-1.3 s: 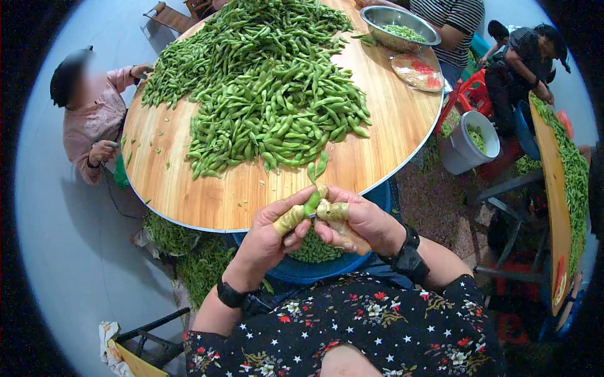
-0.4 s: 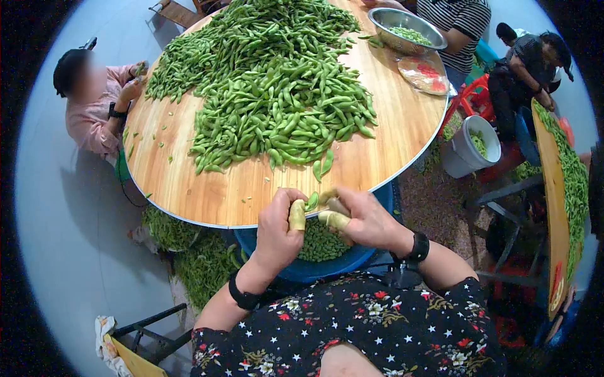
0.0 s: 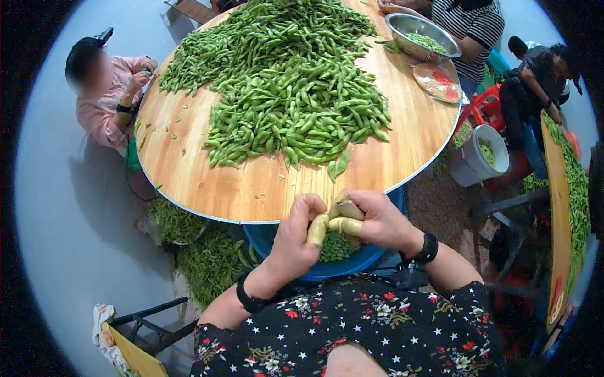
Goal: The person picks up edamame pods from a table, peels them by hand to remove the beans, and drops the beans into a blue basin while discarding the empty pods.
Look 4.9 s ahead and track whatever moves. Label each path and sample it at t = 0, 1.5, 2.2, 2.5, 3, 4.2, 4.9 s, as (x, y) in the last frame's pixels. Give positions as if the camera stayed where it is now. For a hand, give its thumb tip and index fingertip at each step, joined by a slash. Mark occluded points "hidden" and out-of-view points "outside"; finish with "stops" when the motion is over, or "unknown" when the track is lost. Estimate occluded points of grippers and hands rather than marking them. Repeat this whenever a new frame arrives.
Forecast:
green edamame pod: (327, 217) (299, 218) hidden hidden hidden hidden hidden
green edamame pod: hidden hidden (303, 188) (312, 192) (274, 248) (232, 264) (195, 278)
left hand: (322, 223)/(319, 206) (293, 160)/(288, 153) (298, 193)/(298, 180) (305, 206)/(303, 196) (273, 255)/(271, 245) (232, 274)/(232, 263) (198, 287)/(201, 274)
right hand: (333, 225)/(350, 218) (335, 219)/(328, 212) (348, 211)/(342, 203) (340, 228)/(332, 222) (318, 240)/(317, 236) (287, 236)/(290, 227) (253, 285)/(267, 283)

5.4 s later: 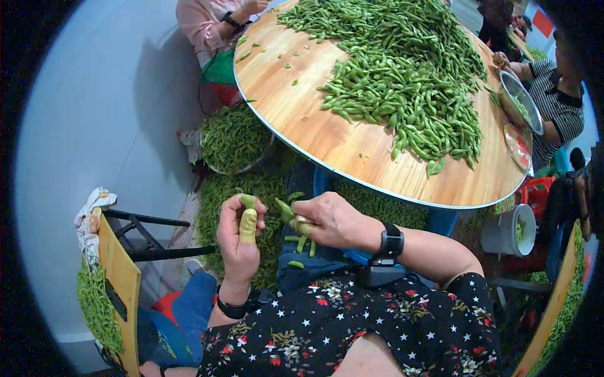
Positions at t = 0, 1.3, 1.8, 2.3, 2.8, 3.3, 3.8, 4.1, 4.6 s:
small peeling knife: hidden hidden (446, 158) (447, 180) (455, 194) (455, 183) (445, 181) (443, 188) (445, 191)
green edamame pod: (247, 202) (429, 118) (442, 146) (442, 157) (444, 161) (443, 176) (435, 179) (433, 187) (424, 188)
green edamame pod: (284, 207) (445, 140) hidden hidden hidden hidden hidden hidden hidden
left hand: (251, 211)/(253, 200) (425, 118)/(426, 118) (431, 148)/(440, 137) (433, 162)/(442, 140) (433, 171)/(440, 160) (433, 186)/(431, 178) (426, 199)/(424, 193) (424, 205)/(419, 198) (423, 195)/(426, 185)
right hand: (295, 226)/(307, 221) (441, 156)/(440, 149) (449, 156)/(438, 144) (446, 161)/(439, 159) (450, 166)/(442, 164) (448, 178)/(442, 178) (436, 180)/(434, 182) (435, 193)/(432, 197) (433, 192)/(430, 192)

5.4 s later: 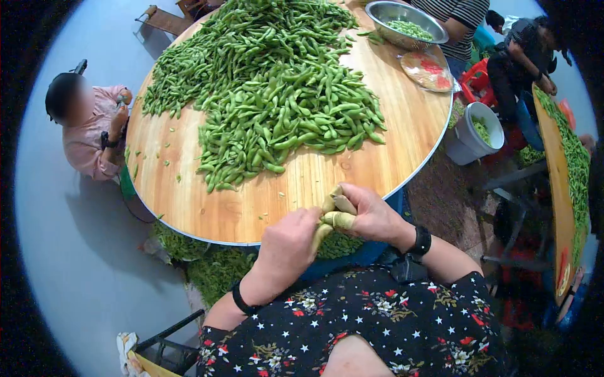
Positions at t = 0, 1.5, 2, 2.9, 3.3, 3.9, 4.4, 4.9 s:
small peeling knife: (343, 204) (336, 201) (342, 217) (340, 203) (337, 207) (334, 213) (331, 203) (339, 213)
green edamame pod: hidden (317, 179) (321, 190) (323, 209) (319, 222) hidden hidden hidden
left hand: (326, 227)/(316, 217) (305, 190)/(317, 164) (309, 203)/(318, 176) (309, 222)/(317, 205) (306, 247)/(315, 222) (281, 155)/(283, 146) (299, 193)/(307, 172) (297, 195)/(305, 175)
right hand: (327, 215)/(342, 216) (330, 189)/(322, 189) (331, 196)/(317, 190) (327, 215)/(328, 197) (329, 221)/(325, 213) (329, 220)/(332, 213) (323, 195)/(313, 191) (319, 191)/(307, 189)

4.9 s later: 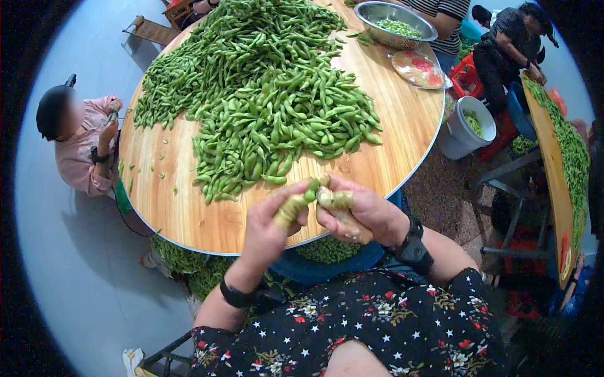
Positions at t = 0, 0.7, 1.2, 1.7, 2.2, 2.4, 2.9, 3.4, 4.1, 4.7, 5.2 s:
small peeling knife: (343, 217) (322, 192) (338, 186) (332, 202) (339, 196) (336, 198) (338, 200) (333, 212) (322, 214) stops
green edamame pod: (311, 192) (304, 188) (312, 197) (315, 202) (312, 224) (313, 218) (321, 229) hidden hidden hidden hidden
green edamame pod: hidden hidden (273, 195) (273, 195) (273, 195) (273, 195) (273, 195) (273, 195) (288, 201) (302, 206) (301, 207)
left hand: (300, 201)/(306, 181) (294, 196)/(298, 190) (302, 214)/(306, 199) (304, 216)/(304, 170) (305, 233)/(304, 189) (313, 227)/(311, 211) (314, 235)/(314, 227) (310, 243)/(309, 233) (275, 201)/(276, 185) (297, 212)/(297, 204) (298, 213)/(294, 208)
right hand: (322, 196)/(309, 195) (317, 189)/(308, 185) (328, 194)/(331, 183) (319, 212)/(325, 208) (321, 207)/(322, 206) (315, 210)/(320, 211) (322, 216)/(319, 216) (322, 233)/(334, 225) (317, 222)/(311, 218) (318, 219)/(317, 209) (319, 218)/(322, 208)

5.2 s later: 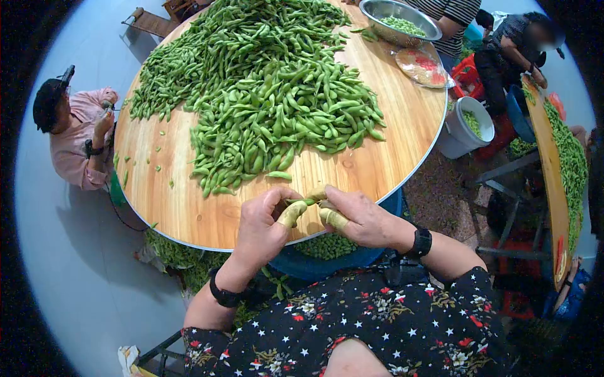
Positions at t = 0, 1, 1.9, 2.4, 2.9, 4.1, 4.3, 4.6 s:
small peeling knife: (327, 205) (334, 212) (329, 194) (331, 202) (348, 226) (341, 205) (349, 226) (348, 212)
green edamame pod: (304, 202) (316, 219) hidden hidden hidden hidden hidden hidden
green edamame pod: (279, 175) (279, 175) (299, 184) (319, 190) (320, 195) (284, 243) hidden hidden
left hand: (301, 209)/(297, 203) (306, 230)/(308, 221) (289, 197)/(294, 184) (304, 206)/(314, 185) (310, 210)/(306, 194) (268, 248)/(272, 235) (249, 187)/(250, 175) (260, 175)/(260, 158)
right hand: (323, 213)/(325, 203) (318, 223)/(319, 220) (326, 199)/(315, 202) (326, 204)/(316, 205) (325, 197)/(315, 203) (344, 208)/(339, 200) (353, 234)/(355, 227) (347, 219)/(346, 215)

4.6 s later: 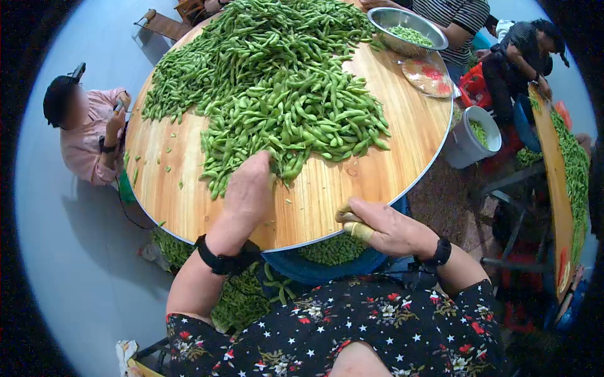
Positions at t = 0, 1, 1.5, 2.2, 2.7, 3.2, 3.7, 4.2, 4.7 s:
small peeling knife: (349, 218) (332, 207) (332, 208) (334, 209) (337, 202) (341, 196) (344, 190) (338, 200) (337, 207)
green edamame pod: hidden (314, 205) (315, 224) (319, 211) (272, 238) hidden hidden hidden hidden
left hand: (266, 179)/(268, 164) (307, 216)/(306, 207) (304, 234)/(309, 225) (308, 219)/(309, 201) (271, 244)/(266, 238) (287, 189)/(285, 176) (294, 181)/(300, 170) (310, 197)/(316, 181) (308, 199)/(315, 185)
right hand: (348, 224)/(348, 220) (331, 216)/(330, 205) (341, 234)/(335, 223) (321, 218)/(326, 212) (324, 206)/(315, 194) (319, 242)/(315, 234) (332, 203)/(326, 191) (331, 190)/(320, 196) (330, 204)/(320, 202)

